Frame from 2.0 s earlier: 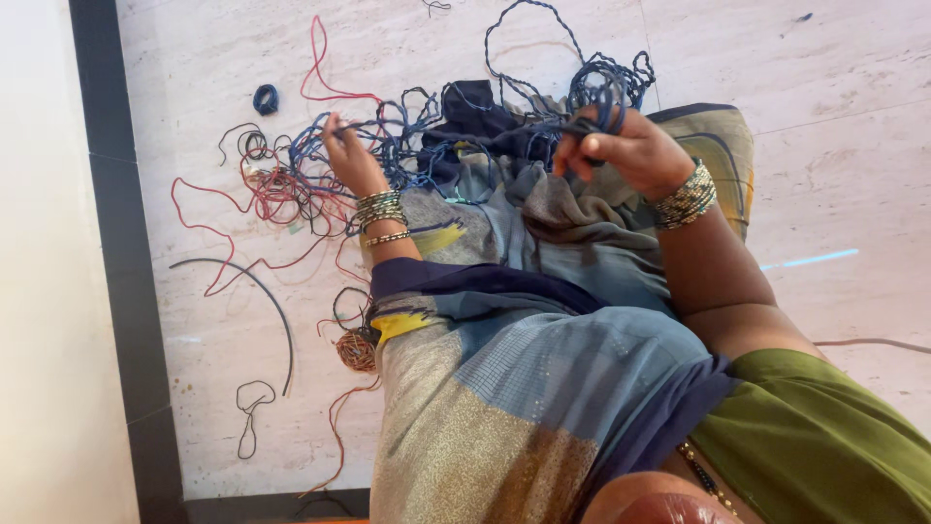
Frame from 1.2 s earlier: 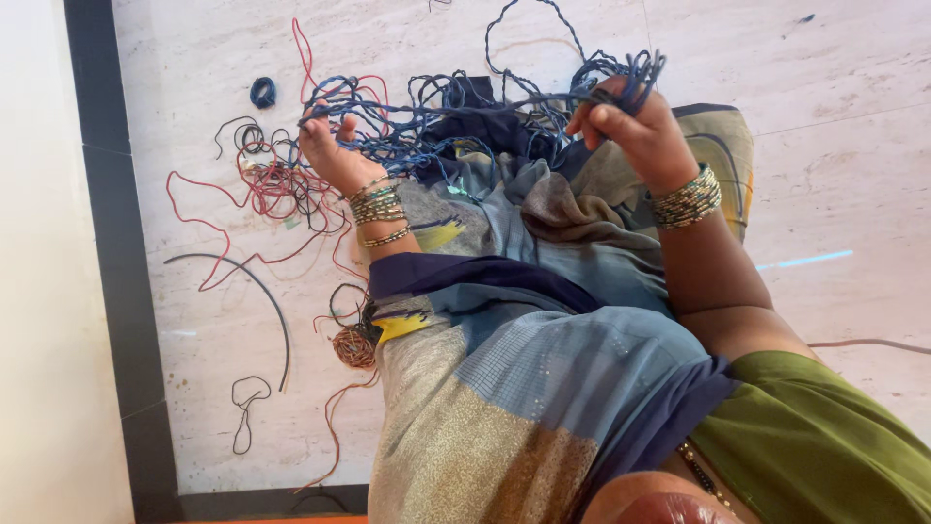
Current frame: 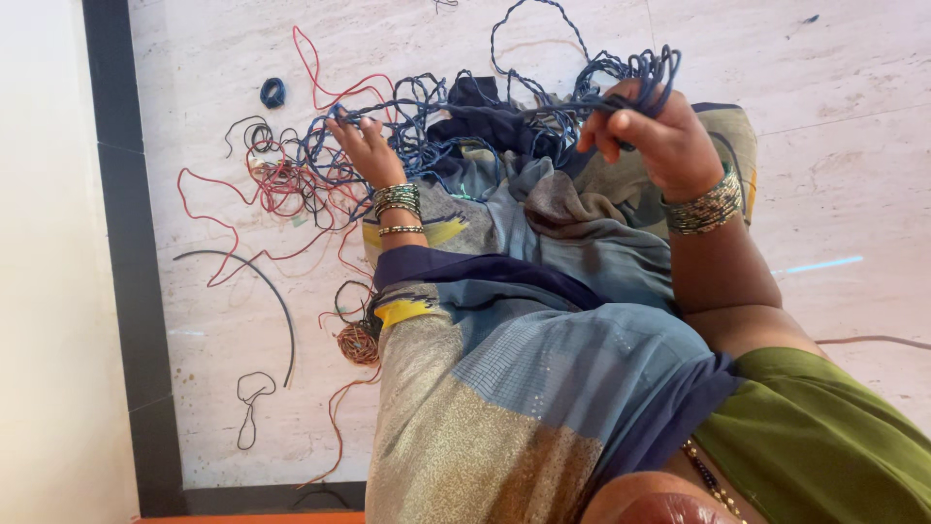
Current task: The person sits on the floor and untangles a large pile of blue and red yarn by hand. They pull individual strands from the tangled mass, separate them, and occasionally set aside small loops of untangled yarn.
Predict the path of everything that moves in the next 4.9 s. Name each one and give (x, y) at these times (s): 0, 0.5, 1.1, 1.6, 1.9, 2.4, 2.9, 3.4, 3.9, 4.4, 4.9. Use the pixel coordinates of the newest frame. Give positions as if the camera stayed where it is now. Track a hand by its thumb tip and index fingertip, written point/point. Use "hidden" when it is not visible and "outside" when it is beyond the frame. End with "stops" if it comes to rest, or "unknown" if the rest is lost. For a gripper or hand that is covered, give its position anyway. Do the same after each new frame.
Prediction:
tangled blue twisted cord: (480, 114) (479, 114) (489, 116) (498, 122) (493, 125) (513, 118) (519, 112) (495, 115) (495, 119) (497, 119) (485, 118)
left hand: (360, 118)/(342, 108) (354, 122)/(338, 103) (411, 118)/(373, 107) (517, 153)/(519, 125) (413, 138)/(421, 131) (559, 181)/(558, 155) (458, 139)/(455, 133) (502, 186)/(508, 169) (486, 157)/(482, 138) (432, 166)/(431, 154) (376, 128)/(373, 127)
right hand: (618, 116)/(601, 127) (559, 151)/(576, 157) (639, 119)/(615, 134) (654, 156)/(623, 175) (589, 194)/(578, 215) (686, 100)/(628, 128) (779, 100)/(715, 109) (555, 105)/(559, 92) (519, 201)/(539, 205) (516, 178)/(522, 181) (584, 107)/(568, 97)

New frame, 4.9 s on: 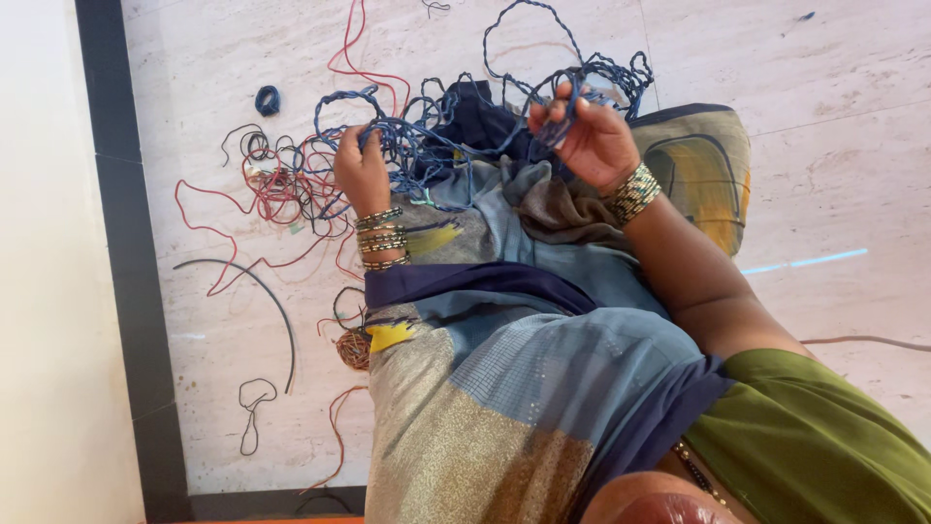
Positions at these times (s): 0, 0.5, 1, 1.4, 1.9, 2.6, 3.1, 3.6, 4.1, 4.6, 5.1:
tangled blue twisted cord: (480, 119) (489, 108) (463, 120) (451, 118) (491, 89) (498, 85) (524, 76) (554, 86) (547, 83) stops
left hand: (372, 131)/(369, 131) (392, 115)/(395, 113) (253, 150)/(250, 140) (250, 124)/(221, 98) (434, 48)/(447, 23) (560, 112)/(573, 72) (442, 116)/(418, 94) (441, 99)/(435, 94) (455, 114)/(460, 109) (500, 134)/(495, 126) (479, 126)/(472, 114)
right hand: (578, 107)/(563, 98) (655, 77)/(637, 57) (631, 120)/(608, 103) (631, 119)/(610, 112) (558, 135)/(556, 82) (529, 105)/(526, 86) outside outside (587, 110)/(622, 107) (523, 158)/(498, 111) (539, 92)/(538, 89)

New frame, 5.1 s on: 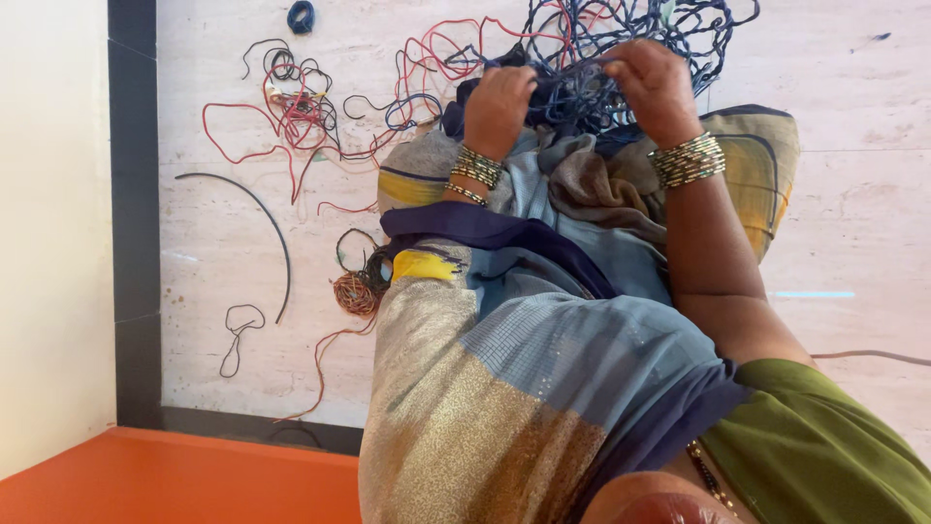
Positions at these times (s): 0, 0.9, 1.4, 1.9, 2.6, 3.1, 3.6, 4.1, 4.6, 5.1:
tangled blue twisted cord: (618, 55) (633, 48) (630, 37) (618, 45) (642, 43) (622, 54) (635, 48) (642, 44) stops
short red cord: hidden hidden hidden outside (517, 14) (462, 42) (531, 64) (664, 110) (762, 179) (574, 189)
left hand: (536, 89)/(533, 74) (437, 73)/(416, 58) (428, 58)/(410, 61) outside (544, 41)/(569, 6) (391, 21)/outside (608, 89)/(621, 69) (563, 99)/(551, 64) outside (526, 64)/(525, 30)
right hand: (610, 64)/(609, 60) (768, 23)/(752, 31) (771, 22)/(752, 26) (770, 19)/(755, 21) (588, 93)/(599, 23) (617, 90)/(617, 81) (582, 140)/(577, 96) (788, 71)/(727, 86) outside (756, 45)/(732, 40)

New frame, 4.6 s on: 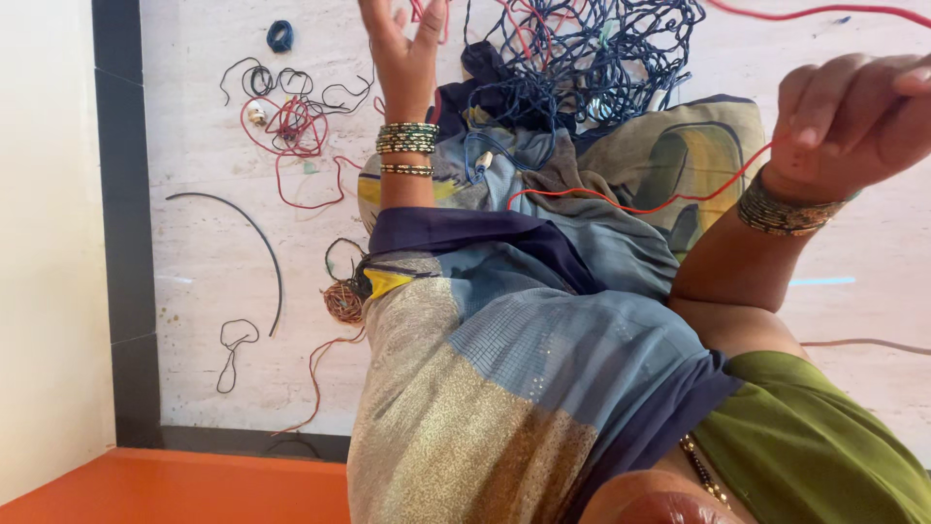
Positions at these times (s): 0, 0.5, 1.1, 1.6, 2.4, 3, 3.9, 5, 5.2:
short red cord: (727, 175) (543, 197) (567, 93) (574, 148) (549, 80) (538, 154) (441, 128) (540, 156) (553, 183)
left hand: (439, 10)/outside (483, 77)/(478, 45) (384, 52)/(376, 19) (567, 109)/(568, 88) (392, 156)/(433, 170) (536, 148)/(533, 150) (457, 113)/(454, 77) (545, 175)/(553, 180) (536, 208)/(554, 234)
right hand: outside/(896, 82) (710, 46)/(687, 41) (766, 11)/(760, 10) (587, 139)/(587, 56) (642, 63)/(639, 68) (574, 163)/(577, 148) (553, 187)/(547, 173) (592, 157)/(591, 147) (586, 137)/(589, 131)

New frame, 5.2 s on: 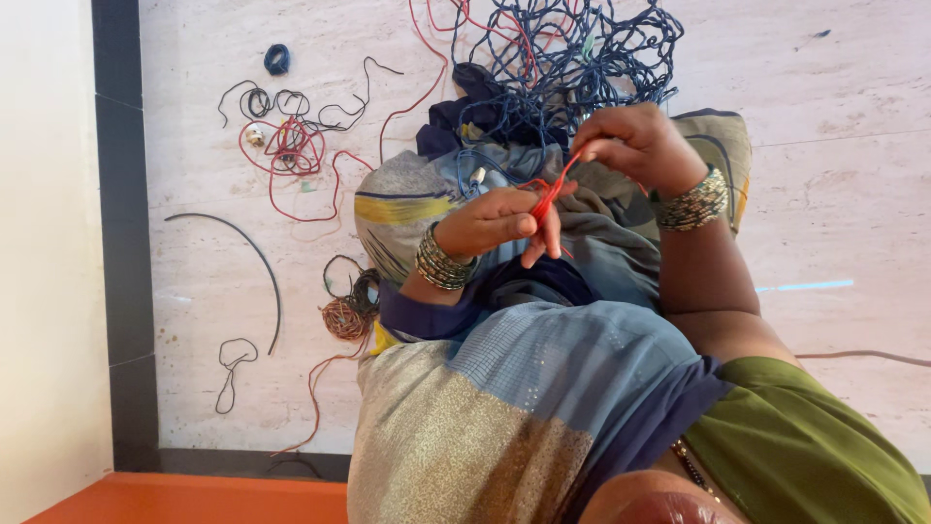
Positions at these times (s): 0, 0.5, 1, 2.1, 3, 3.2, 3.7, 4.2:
short red cord: (547, 196) (435, 132) (512, 175) (530, 158) (505, 145) (507, 142) (542, 178) (532, 149)
left hand: (530, 221)/(549, 245) (475, 146)/(462, 91) (487, 197)/(518, 225) (526, 174)/(536, 202) (546, 164)/(547, 121) (538, 163)/(541, 153) (533, 181)/(546, 215) (523, 139)/(536, 153)
right hand: (578, 151)/(581, 145) (549, 199)/(548, 185) (568, 153)/(572, 147) (554, 165)/(543, 144) (541, 192)/(555, 184) (548, 187)/(557, 173) (544, 187)/(529, 151) (535, 158)/(524, 127)

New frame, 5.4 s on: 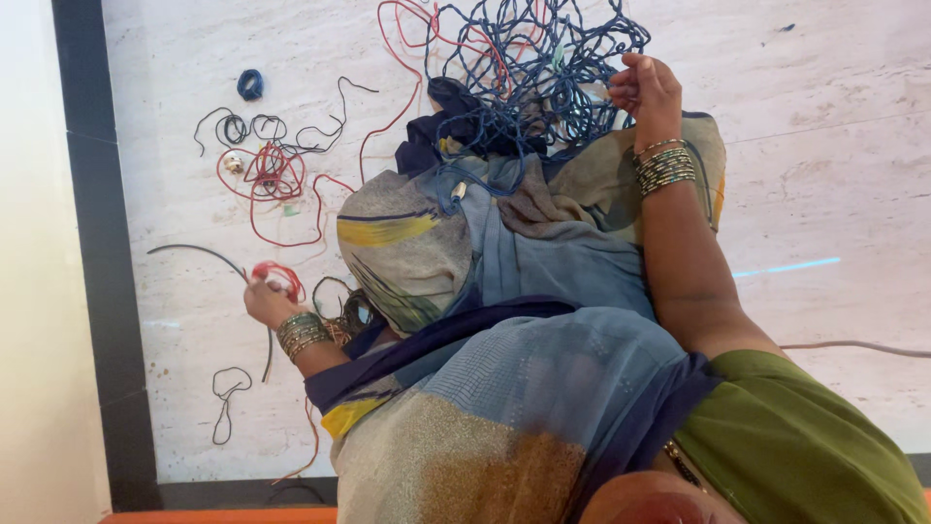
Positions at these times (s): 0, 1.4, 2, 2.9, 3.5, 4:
tangled blue twisted cord: (541, 76) (541, 76) (543, 69) (517, 61) stops
short red cord: (276, 281) (275, 372) stops
left hand: (252, 275)/(264, 271) (232, 269)/(181, 279) (461, 172)/(451, 154) (476, 167)/(482, 152) (523, 210)/(491, 136) (495, 209)/(500, 197)
right hand: (648, 55)/(626, 58) (647, 54)/(625, 59) (649, 54)/(629, 57) (481, 167)/(465, 138) (549, 105)/(514, 98) (490, 148)/(469, 121)

